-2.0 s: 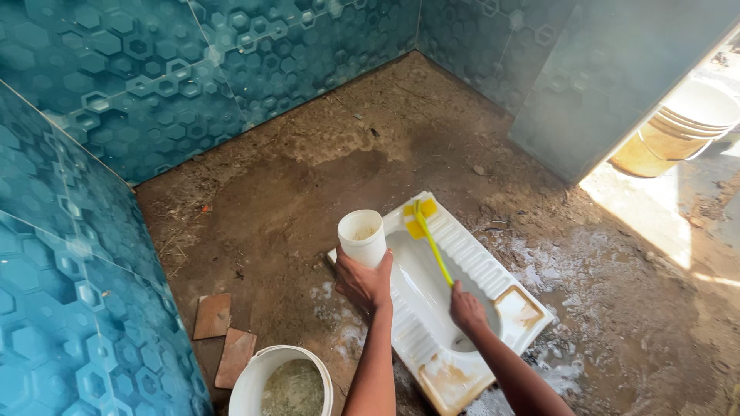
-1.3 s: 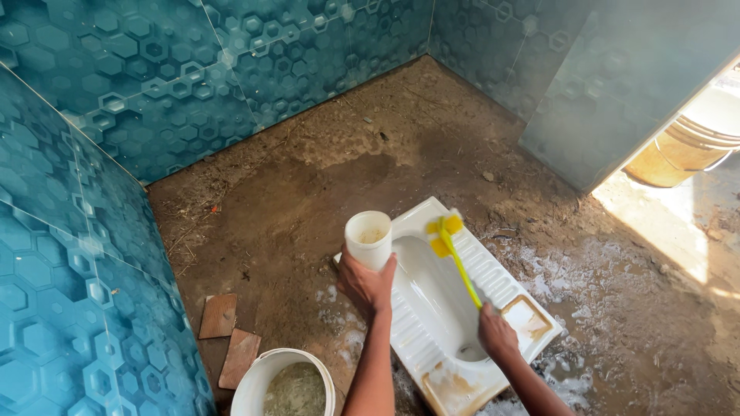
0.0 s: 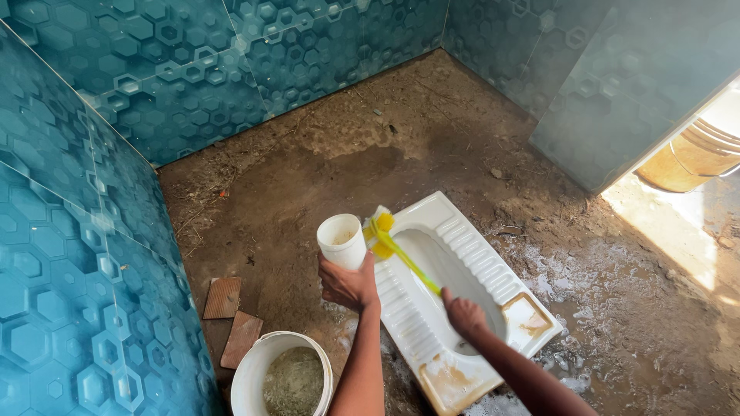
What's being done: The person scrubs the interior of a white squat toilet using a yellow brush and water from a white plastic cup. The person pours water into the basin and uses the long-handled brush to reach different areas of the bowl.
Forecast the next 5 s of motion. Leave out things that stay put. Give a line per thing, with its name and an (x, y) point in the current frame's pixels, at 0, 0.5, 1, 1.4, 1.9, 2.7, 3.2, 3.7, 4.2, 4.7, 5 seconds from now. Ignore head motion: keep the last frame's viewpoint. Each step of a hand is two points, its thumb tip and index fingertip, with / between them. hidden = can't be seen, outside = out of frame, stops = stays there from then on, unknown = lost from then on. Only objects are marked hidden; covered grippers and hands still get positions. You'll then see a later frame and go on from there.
white plastic cup: (342, 242) (343, 243) (338, 246) (337, 248) (342, 246) (337, 248) (339, 247) (338, 248) (333, 249) stops
yellow long-handled brush: (406, 259) (395, 277) (415, 273) (429, 256) (437, 251) (406, 297) (441, 335) (406, 291) (438, 338) (411, 303) (464, 360)
left hand: (369, 253)/(320, 251) (371, 255)/(323, 256) (369, 255)/(319, 260) (368, 256)/(319, 263) (372, 256)/(322, 260) (366, 256)/(319, 262) (369, 256)/(319, 261) (367, 256)/(322, 262) (364, 257)/(315, 263) stops
right hand: (454, 304)/(450, 296) (436, 318)/(433, 306) (454, 320)/(451, 312) (443, 305)/(444, 290) (450, 302)/(451, 289) (446, 353)/(443, 333) (494, 391)/(487, 374) (449, 347)/(443, 328) (496, 402)/(483, 372) (460, 360)/(449, 340) outside/(517, 406)

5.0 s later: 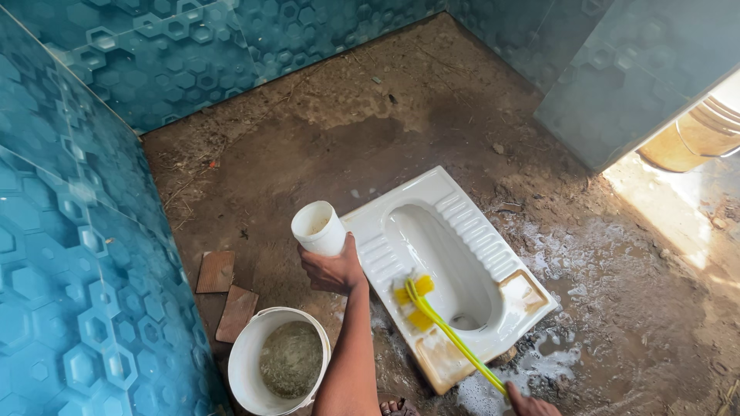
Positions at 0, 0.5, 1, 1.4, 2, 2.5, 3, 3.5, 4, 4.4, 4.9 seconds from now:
white plastic cup: (319, 229) (320, 229) (320, 228) (327, 225) (330, 226) (367, 215) (398, 230) (385, 219) (369, 218) stops
yellow long-handled brush: (451, 336) (407, 288) (436, 315) (424, 311) (417, 243) (485, 269) (492, 264) (401, 254) (434, 239) (433, 242) (424, 234)
left hand: (351, 237)/(300, 243) (350, 237)/(301, 244) (350, 237)/(301, 244) (359, 236)/(308, 238) (360, 238)/(308, 236) (394, 231)/(347, 221) (408, 251)/(371, 220) (403, 240)/(361, 219) (390, 235)/(346, 220) stops
right hand: (506, 401)/(500, 380) (460, 341)/(448, 319) (487, 365)/(478, 340) (476, 368)/(465, 342) (460, 291)/(453, 280) (514, 331)/(514, 312) (507, 326)/(510, 308) (427, 304)/(425, 285) (452, 294)/(452, 275) (452, 300)/(454, 283) (455, 288)/(450, 269)

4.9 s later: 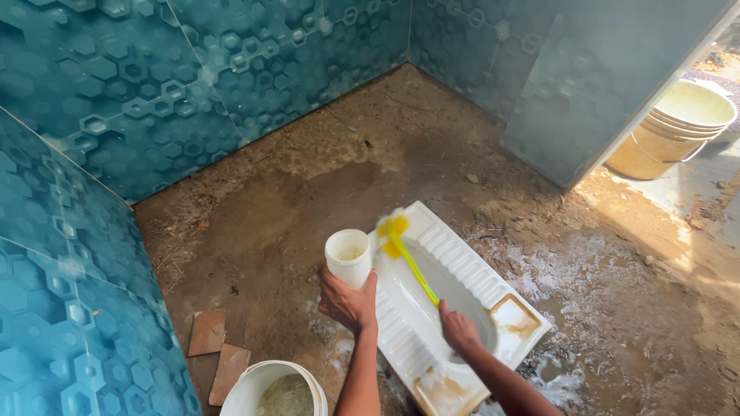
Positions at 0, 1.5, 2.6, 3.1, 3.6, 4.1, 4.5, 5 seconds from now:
yellow long-handled brush: (413, 267) (422, 268) (415, 283) (430, 280) (422, 313) (437, 299) (425, 293) (458, 330)
right hand: (450, 319)/(443, 300) (463, 318)/(458, 305) (466, 330)/(458, 318) (472, 332)/(463, 314) (447, 357)/(448, 348) (464, 348)/(471, 343) (443, 339)/(451, 334) (479, 380)/(487, 377)

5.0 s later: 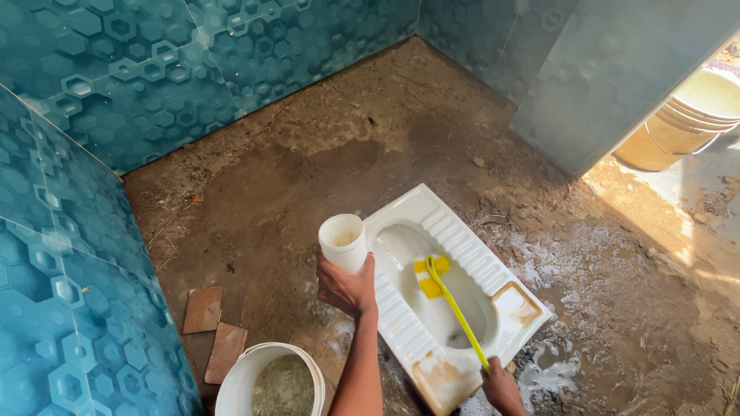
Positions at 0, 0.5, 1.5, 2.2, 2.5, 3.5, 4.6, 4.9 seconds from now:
white plastic cup: (343, 242) (349, 240) (344, 240) (341, 242) (341, 241) (351, 235) stops
yellow long-handled brush: (457, 312) (416, 274) (442, 292) (423, 278) (464, 313) (449, 309) (478, 338) (446, 307)
left hand: (370, 257)/(320, 249) (375, 255)/(325, 247) (371, 254)/(321, 248) (368, 256)/(319, 248) (367, 254)/(319, 248) (378, 249)/(328, 242) stops
right hand: (476, 362)/(484, 359) (433, 314)/(441, 314) (458, 331)/(465, 330) (434, 311)/(440, 311) (482, 360)/(492, 355) (483, 350)/(477, 325) (534, 365)/(511, 344) (497, 337)/(481, 318)

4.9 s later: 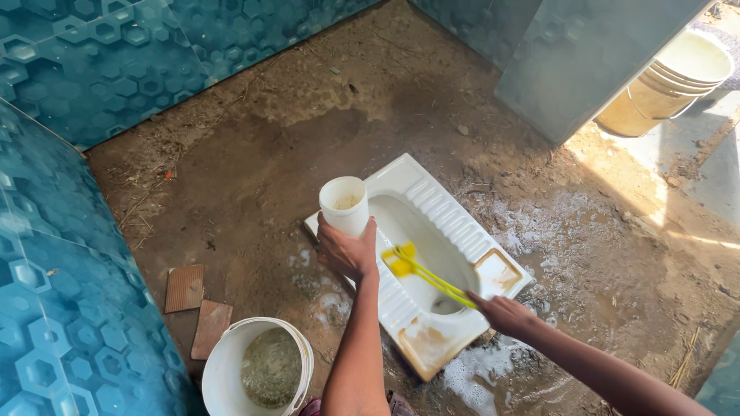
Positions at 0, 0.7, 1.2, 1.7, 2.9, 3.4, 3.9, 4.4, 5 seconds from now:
white plastic cup: (345, 206) (341, 209) (342, 205) (340, 208) (338, 210) (335, 210) (334, 208) stops
yellow long-handled brush: (435, 281) (460, 305) (439, 281) (446, 294) (397, 244) (448, 293) (385, 237) (444, 284) (436, 280)
right hand: (484, 308)/(469, 290) (519, 333)/(500, 316) (487, 305)/(471, 288) (500, 333)/(484, 308) (432, 280)/(425, 260) (490, 338)/(481, 309) (408, 275)/(407, 256) (489, 329)/(484, 319) (476, 323)/(477, 322)

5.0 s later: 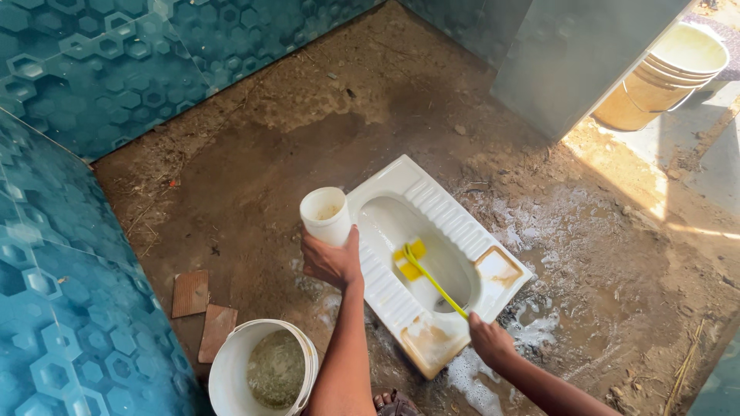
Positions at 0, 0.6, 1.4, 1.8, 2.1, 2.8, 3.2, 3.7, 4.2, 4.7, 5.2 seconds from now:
yellow long-handled brush: (436, 284) (395, 246) (402, 254) (432, 276) (448, 282) (447, 277) (418, 247) (456, 270) (415, 250) (453, 280) (436, 265)
right hand: (477, 326)/(478, 326) (428, 273)/(428, 268) (434, 285)/(435, 283) (469, 305)/(473, 303) (499, 314)/(501, 315) (492, 316)/(493, 313) (456, 276)/(458, 279) (499, 308)/(504, 316) (452, 284)/(456, 288) (493, 317)/(501, 319) (468, 309)/(475, 309)

